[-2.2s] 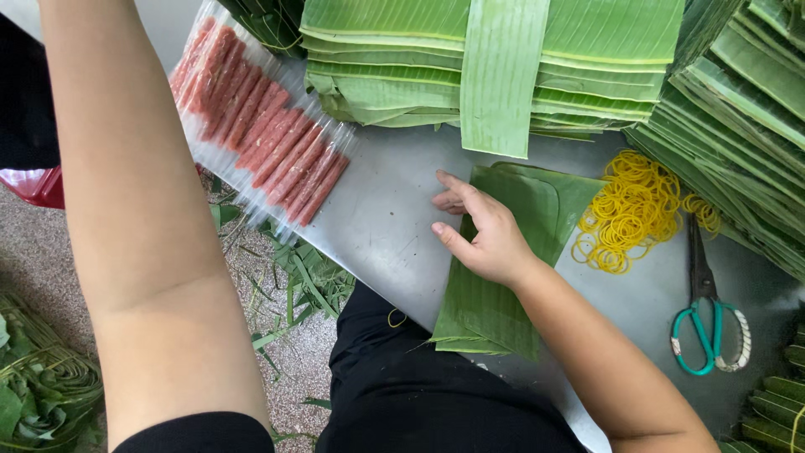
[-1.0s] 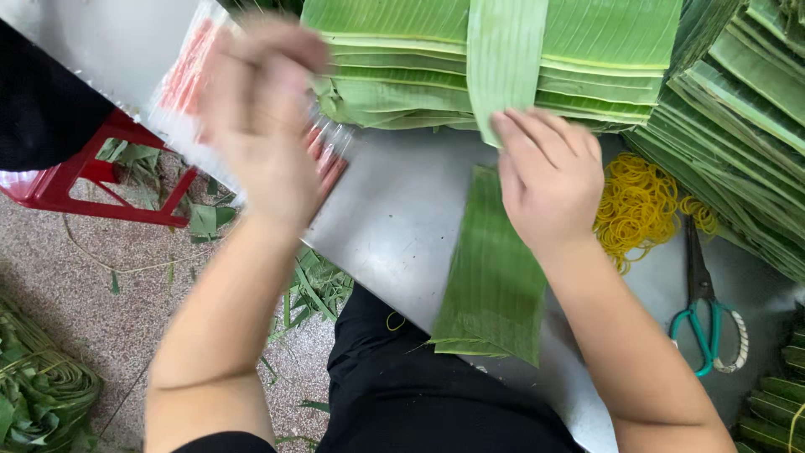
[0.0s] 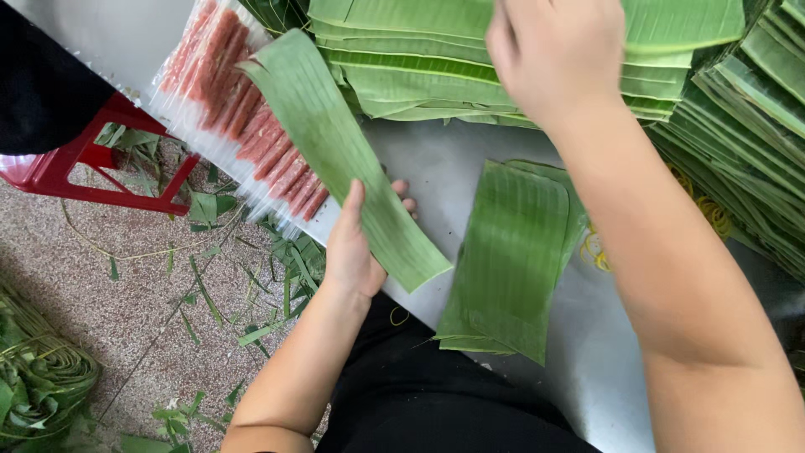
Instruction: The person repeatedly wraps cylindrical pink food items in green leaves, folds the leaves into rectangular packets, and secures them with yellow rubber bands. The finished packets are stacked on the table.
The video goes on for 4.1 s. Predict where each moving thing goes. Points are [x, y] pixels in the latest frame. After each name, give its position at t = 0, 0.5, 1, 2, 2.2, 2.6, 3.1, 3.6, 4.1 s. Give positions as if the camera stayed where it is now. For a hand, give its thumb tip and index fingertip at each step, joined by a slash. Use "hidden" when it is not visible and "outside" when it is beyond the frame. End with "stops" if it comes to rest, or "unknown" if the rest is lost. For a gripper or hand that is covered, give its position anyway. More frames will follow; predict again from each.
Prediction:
narrow pale banana leaf strip: [346, 161] [411, 241] [239, 227] [485, 319] [491, 305] hidden hidden hidden hidden
large banana leaf sheet: [642, 19] [559, 64] [534, 20] [466, 64] stops
torn green banana leaf piece: hidden [373, 106] [79, 201] [480, 339] [488, 327] [520, 232] [502, 210] [497, 228] [497, 228]
pink sausage in clear plastic: [317, 201] [317, 201] [317, 201] [317, 201] [317, 201] [353, 177] [429, 234] [512, 266] [540, 272]
left hand: [351, 185]/[382, 171] [387, 148]/[408, 132] [170, 182]/[161, 151] [506, 328]/[509, 321] [494, 320]/[482, 309] [347, 187]/[333, 168] [409, 239]/[411, 211] [444, 251]/[461, 247] [470, 270]/[457, 273]
right hand: [508, 20]/[504, 12] [495, 157]/[471, 145] [576, 32]/outside [494, 298]/[519, 293] [505, 308]/[502, 287] [511, 295]/[493, 268] [485, 279]/[469, 248] [508, 292]/[504, 287] [508, 277]/[519, 278]

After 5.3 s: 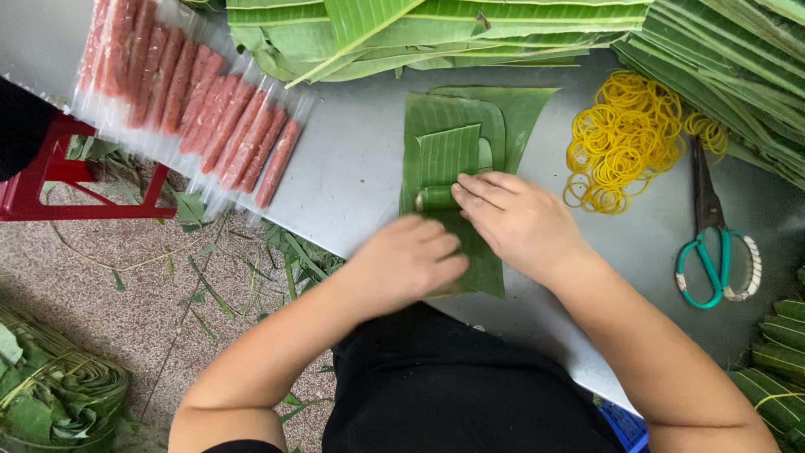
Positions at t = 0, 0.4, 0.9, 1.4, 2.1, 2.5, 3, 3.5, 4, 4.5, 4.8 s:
torn green banana leaf piece: [448, 170] [446, 203] [445, 185] [448, 181] hidden hidden hidden hidden hidden hidden hidden
pink sausage in clear plastic: [428, 199] [423, 231] hidden hidden hidden hidden hidden hidden hidden hidden hidden
dark green banana leaf wrapper: [450, 220] [444, 194] [445, 212] [447, 212] [439, 172] [437, 150] [426, 142] [415, 245] [447, 248] [433, 280] [435, 285]
left hand: [443, 274]/[454, 258] [446, 287]/[448, 269] [449, 210]/[447, 201] [447, 230]/[439, 208] [449, 179]/[445, 158] [435, 169]/[437, 137] [435, 162]/[414, 101] [429, 247]/[441, 206] [444, 311]/[443, 189] [452, 274]/[461, 223] [427, 275]/[479, 234]
right hand: [469, 216]/[459, 191] [470, 250]/[457, 227] [469, 223]/[475, 193] [464, 228]/[463, 201] [466, 188]/[458, 165] [468, 171]/[452, 145] [460, 164]/[454, 114] [460, 284]/[455, 215] [467, 296]/[473, 224] [448, 284]/[439, 234] [444, 277]/[438, 262]

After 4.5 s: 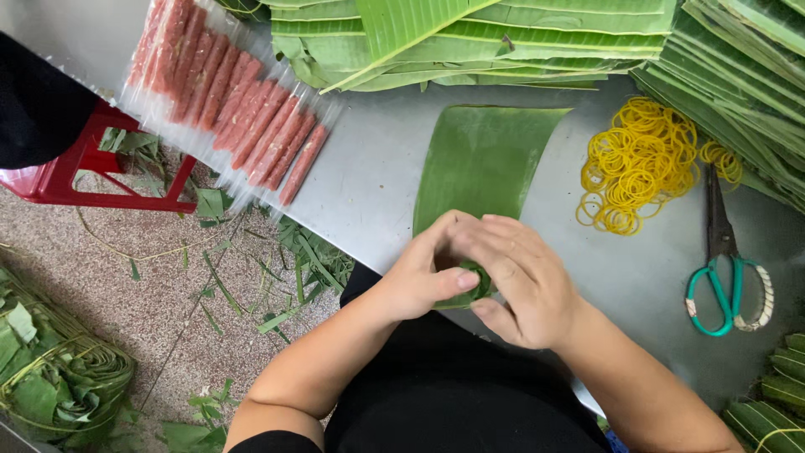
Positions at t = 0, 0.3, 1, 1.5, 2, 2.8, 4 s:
dark green banana leaf wrapper: [470, 279] [473, 284] [488, 260] [486, 258] [487, 252] [449, 236] [437, 215]
yellow rubber band: hidden hidden hidden hidden [577, 204] [471, 258] [449, 247]
left hand: [474, 280]/[482, 232] [449, 280]/[497, 244] [464, 296]/[497, 222] [481, 299]/[481, 213] [491, 304]/[477, 208] [435, 288]/[463, 190] [453, 271]/[424, 171]
right hand: [470, 290]/[465, 240] [466, 282]/[463, 266] [510, 237]/[498, 224] [531, 217]/[524, 204] [585, 210]/[599, 202] [487, 259]/[492, 254] [480, 308]/[479, 303]

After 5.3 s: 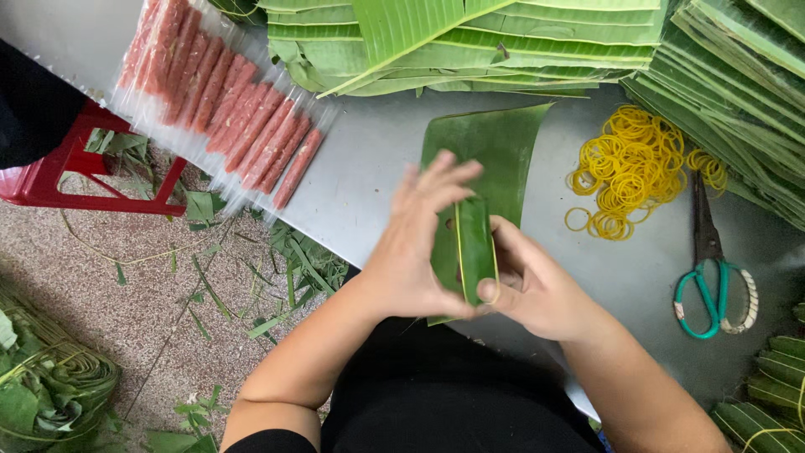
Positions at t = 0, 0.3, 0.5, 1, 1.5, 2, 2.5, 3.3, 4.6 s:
large banana leaf sheet: [406, 24] [406, 24] [406, 24] [516, 14] [614, 37] [575, 40] [575, 40] [584, 50] [523, 33]
dark green banana leaf wrapper: [475, 249] [448, 310] [417, 255] [334, 133] [346, 147] stops
yellow rubber band: [460, 249] [443, 301] [427, 253] [384, 197] [346, 147] stops
bunch of torn banana leaf strips: hidden hidden hidden [352, 63] [117, 185] [400, 180] [329, 186] [369, 186] [435, 250]
left hand: [488, 300]/[464, 191] [430, 359]/[468, 242] [412, 302]/[417, 198] [310, 175]/[345, 143] [77, 178]/[103, 142] [413, 221]/[429, 219] [319, 174]/[334, 156] [342, 186]/[396, 160] [426, 258]/[451, 232]
right hand: [491, 287]/[471, 227] [489, 259]/[464, 253] [475, 196]/[472, 184] [426, 108]/[410, 91] [587, 84]/[562, 21] [456, 200]/[440, 200] [596, 220]/[552, 240] [684, 79]/[686, 61] [445, 235]/[437, 208]

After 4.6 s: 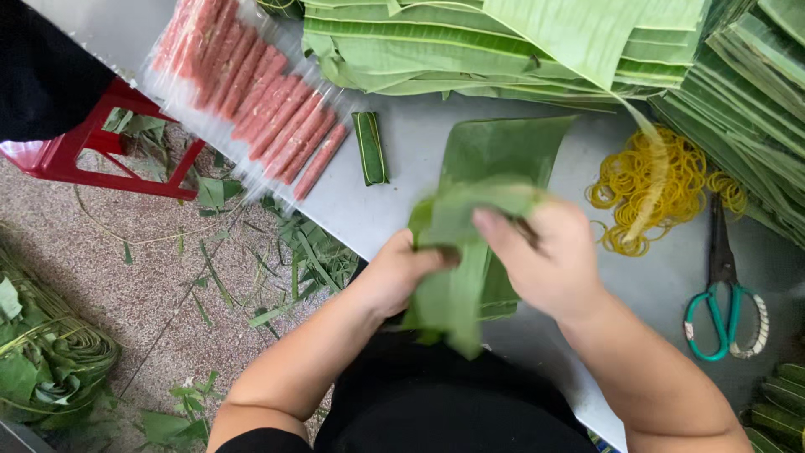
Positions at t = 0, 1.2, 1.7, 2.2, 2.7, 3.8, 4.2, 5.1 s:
bunch of torn banana leaf strips: [459, 252] [518, 197] [491, 218] [498, 218] [498, 218] [493, 211] [490, 228] [495, 210]
pink sausage in clear plastic: [321, 161] [344, 144] [409, 215] [492, 247] [502, 243] [478, 222] [472, 242] hidden
dark green banana leaf wrapper: [497, 182] [497, 182] [497, 182] [497, 182] [497, 182] [500, 245] [505, 224] [498, 237]
left hand: [446, 260]/[473, 235] [356, 176]/[341, 151] [404, 227]/[408, 196] [454, 241]/[447, 248] [471, 281]/[479, 245] [465, 311]/[480, 283] [477, 288]/[490, 265] [483, 254]/[483, 228]
right hand: [471, 238]/[464, 210] [505, 257]/[493, 235] [476, 270]/[473, 225] [524, 255]/[532, 270] [513, 286]/[509, 251] [511, 245]/[500, 219] [507, 303]/[497, 242] [503, 254]/[501, 227]

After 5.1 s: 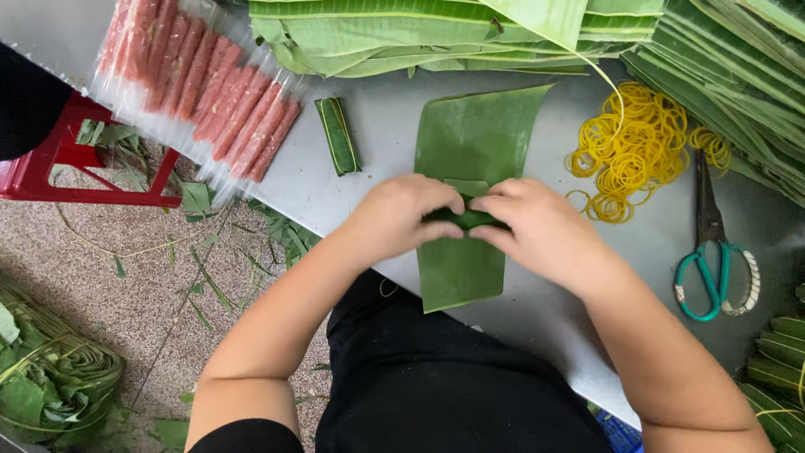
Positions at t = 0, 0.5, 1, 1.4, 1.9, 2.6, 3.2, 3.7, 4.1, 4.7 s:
dark green banana leaf wrapper: [468, 218] [471, 189] [459, 147] [448, 202] [436, 234] [450, 238] [467, 265] [479, 250] [485, 269] [484, 257]
left hand: [458, 237]/[457, 210] [461, 209]/[460, 186] [455, 173]/[453, 117] [462, 226]/[459, 168] [456, 243]/[448, 170] [463, 266]/[465, 205] [451, 260]/[495, 270] [466, 287]/[488, 209] [487, 309]/[476, 212] [476, 317]/[485, 204]
right hand: [480, 235]/[476, 208] [481, 206]/[478, 179] [469, 172]/[472, 133] [486, 197]/[475, 157] [459, 278]/[435, 230] [466, 272]/[454, 215] [449, 277]/[456, 246] [503, 226]/[480, 222] [497, 221]/[475, 221] [515, 243]/[519, 230]

